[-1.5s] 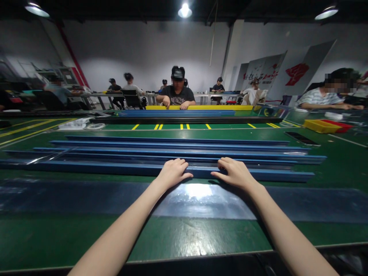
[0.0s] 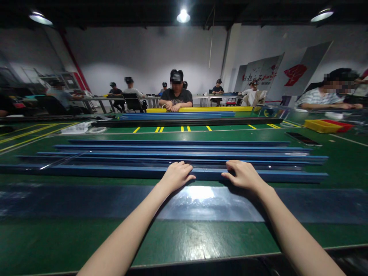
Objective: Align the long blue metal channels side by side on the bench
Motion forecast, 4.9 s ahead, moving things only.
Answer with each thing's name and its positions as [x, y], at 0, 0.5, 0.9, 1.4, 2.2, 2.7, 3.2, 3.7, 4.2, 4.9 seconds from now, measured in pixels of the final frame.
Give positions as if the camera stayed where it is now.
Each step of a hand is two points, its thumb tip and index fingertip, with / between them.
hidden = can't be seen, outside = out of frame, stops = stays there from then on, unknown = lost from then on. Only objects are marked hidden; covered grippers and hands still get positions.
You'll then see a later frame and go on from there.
right hand: [223, 173]/[229, 173] [223, 172]/[229, 174] [223, 173]/[229, 173] [223, 173]/[229, 173] [223, 173]/[229, 173] [223, 173]/[229, 174] [222, 173]/[226, 174] [221, 174]/[225, 173] [220, 174]/[224, 173] [209, 174]/[214, 173]

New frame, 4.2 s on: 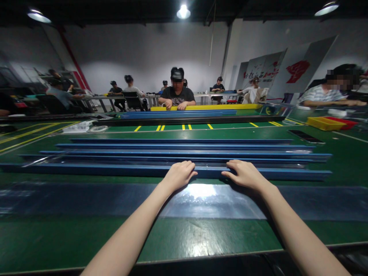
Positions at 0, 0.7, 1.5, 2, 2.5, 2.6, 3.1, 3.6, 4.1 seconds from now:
long blue metal channel: [167, 170] [167, 170] [168, 170] [179, 170] stops
left hand: [196, 173]/[192, 172] [196, 173]/[192, 172] [197, 173]/[192, 172] [192, 178]/[187, 170] [185, 176]/[181, 171] [185, 176]/[181, 171] [180, 176]/[177, 170] stops
right hand: [222, 172]/[226, 171] [211, 172]/[216, 171] [211, 171]/[216, 173] [223, 170]/[231, 173] [223, 167]/[229, 174] [221, 165]/[226, 173] [206, 161]/[212, 168] [208, 161]/[211, 168] [208, 163]/[212, 169]

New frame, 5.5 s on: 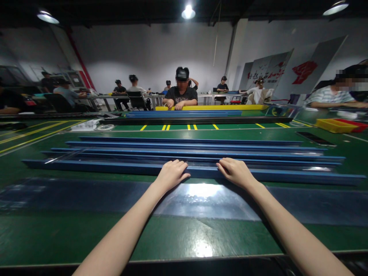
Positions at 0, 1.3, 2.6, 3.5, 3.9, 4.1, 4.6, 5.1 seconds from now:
long blue metal channel: [187, 170] [196, 170] [199, 170] stops
right hand: [218, 165]/[222, 171] [221, 172]/[230, 173] [221, 174]/[226, 173] stops

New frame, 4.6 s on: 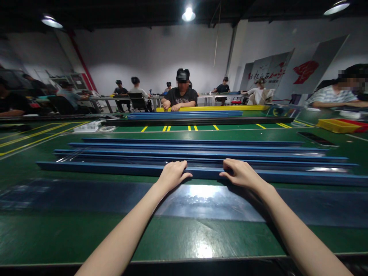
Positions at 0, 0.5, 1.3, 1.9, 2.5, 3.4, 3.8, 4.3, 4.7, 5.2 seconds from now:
long blue metal channel: [199, 171] [199, 171] [200, 171] [211, 171] stops
right hand: [221, 173]/[227, 173] [221, 173]/[225, 173] [212, 173]/[219, 174] [226, 172]/[235, 175] [227, 172]/[232, 173] [221, 171]/[230, 173] [213, 172]/[217, 172] stops

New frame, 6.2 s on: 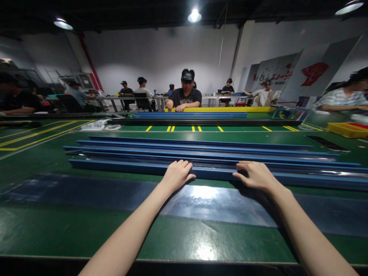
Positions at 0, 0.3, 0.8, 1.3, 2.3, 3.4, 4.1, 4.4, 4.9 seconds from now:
long blue metal channel: [231, 172] [230, 172] [229, 173] [237, 174] [238, 173] [238, 173] [237, 173] [237, 174] [251, 174]
right hand: [233, 172]/[240, 176] [224, 174]/[231, 174] [218, 172]/[224, 173] [227, 172]/[235, 176] [227, 172]/[234, 175] [227, 173]/[232, 175] [217, 173]/[222, 174] [219, 173]/[225, 174] [232, 172]/[240, 176]

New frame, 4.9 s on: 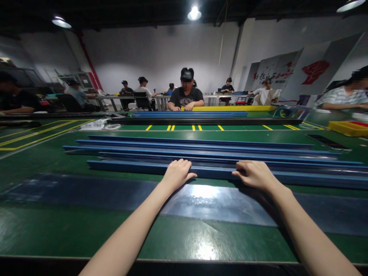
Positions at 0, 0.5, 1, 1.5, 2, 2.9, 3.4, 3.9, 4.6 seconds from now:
long blue metal channel: [252, 173] [252, 173] [252, 173] [262, 175] stops
right hand: [233, 171]/[241, 175] [223, 171]/[228, 172] [219, 171]/[224, 172] [231, 172]/[239, 176] [230, 172]/[238, 176] stops

